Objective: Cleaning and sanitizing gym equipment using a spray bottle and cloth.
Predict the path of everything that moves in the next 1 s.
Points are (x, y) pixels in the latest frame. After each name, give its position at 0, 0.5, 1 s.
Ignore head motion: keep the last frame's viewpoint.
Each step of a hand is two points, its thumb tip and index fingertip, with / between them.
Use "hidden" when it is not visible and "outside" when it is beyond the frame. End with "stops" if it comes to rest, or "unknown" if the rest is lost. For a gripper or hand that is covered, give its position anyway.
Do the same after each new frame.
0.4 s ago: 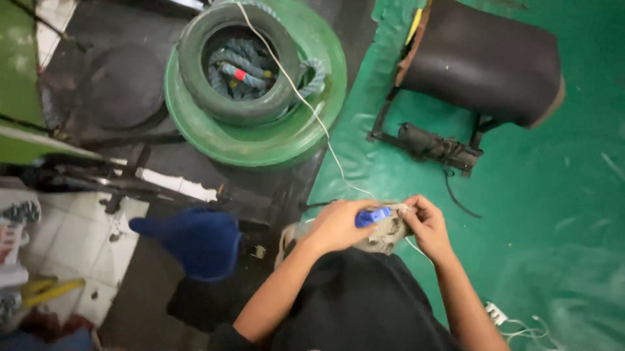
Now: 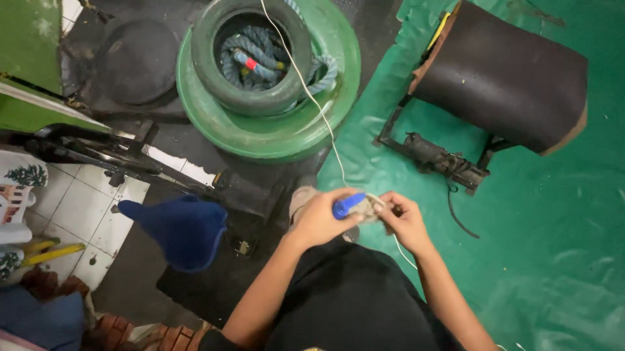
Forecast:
spray bottle with blue nozzle: (347, 205) (319, 125) (264, 72)
beige cleaning cloth: (369, 210) (338, 124) (281, 53)
left hand: (360, 219)/(359, 196) (329, 128)/(327, 122) (272, 70)/(267, 65)
right hand: (378, 207)/(376, 208) (377, 121)/(374, 117) (329, 106)/(333, 101)

